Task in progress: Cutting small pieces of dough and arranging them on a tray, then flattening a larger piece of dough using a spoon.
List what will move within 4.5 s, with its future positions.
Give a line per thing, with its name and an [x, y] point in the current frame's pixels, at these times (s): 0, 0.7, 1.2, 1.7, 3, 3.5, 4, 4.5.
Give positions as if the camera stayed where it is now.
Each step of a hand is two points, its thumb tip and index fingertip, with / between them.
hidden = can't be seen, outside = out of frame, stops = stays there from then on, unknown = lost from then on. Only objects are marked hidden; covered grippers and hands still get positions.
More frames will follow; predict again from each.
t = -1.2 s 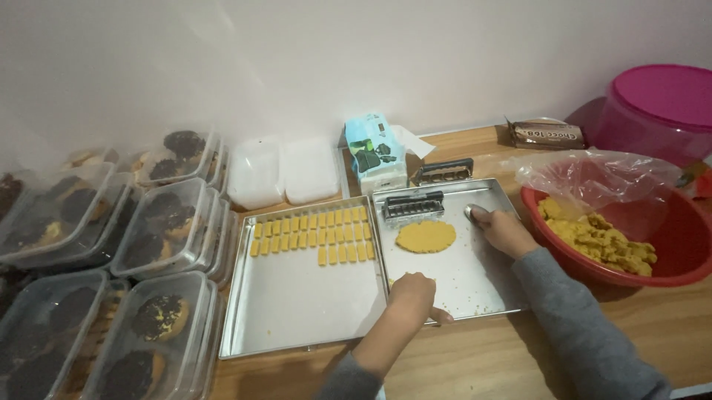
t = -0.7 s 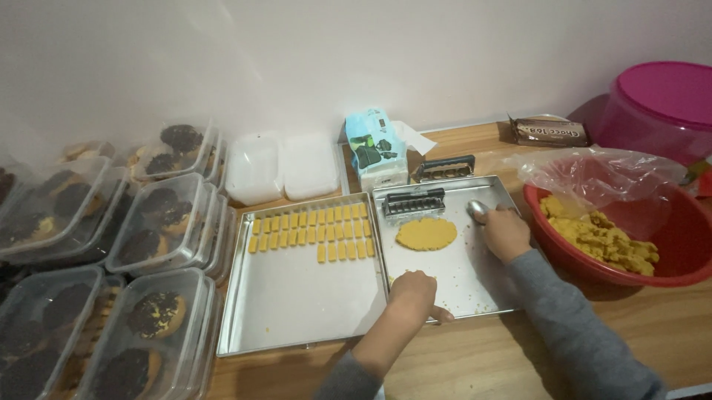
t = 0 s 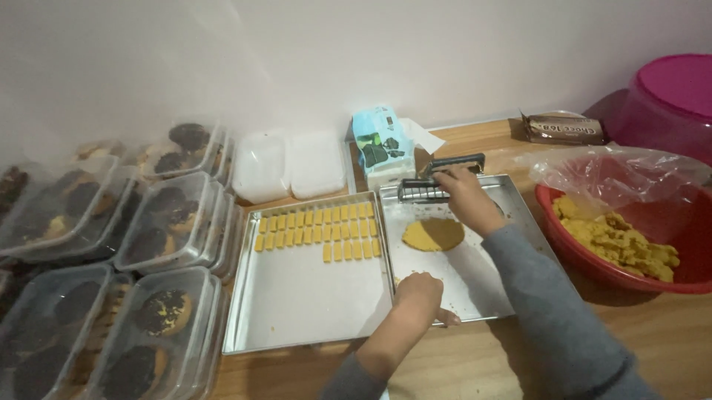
black and metal multi-slot dough cutter: [425, 190] [439, 226] [440, 227] [440, 228] [435, 231] [432, 232] [431, 231] [425, 232]
left hand: [445, 318]/[431, 305] [450, 321]/[431, 305] [456, 322]/[431, 306] [454, 324]/[430, 307] [456, 325]/[431, 307] [453, 323]/[430, 306] [444, 313]/[428, 301] [416, 224]/[416, 222]
right hand: [445, 191]/[432, 179] [457, 216]/[444, 206] [456, 218]/[445, 207] [456, 220]/[445, 209] [424, 202]/[441, 223] stops

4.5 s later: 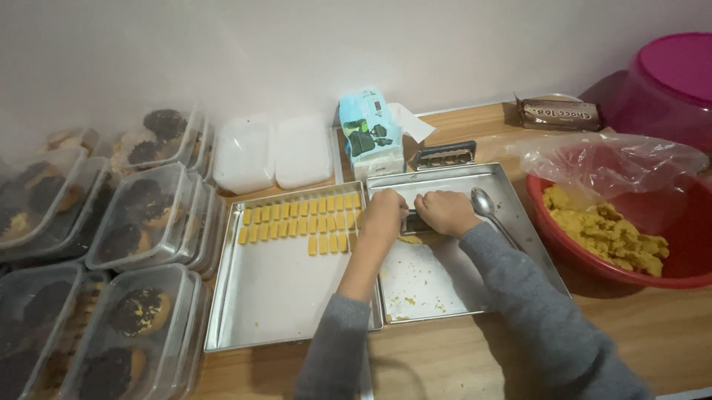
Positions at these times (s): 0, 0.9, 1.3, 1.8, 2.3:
black and metal multi-slot dough cutter: [415, 222] [414, 225] [415, 226] [417, 227] [435, 225]
right hand: [415, 196]/[432, 216] [416, 198]/[430, 217] [416, 199]/[431, 219] [412, 201]/[429, 221] [438, 218]/[434, 212]

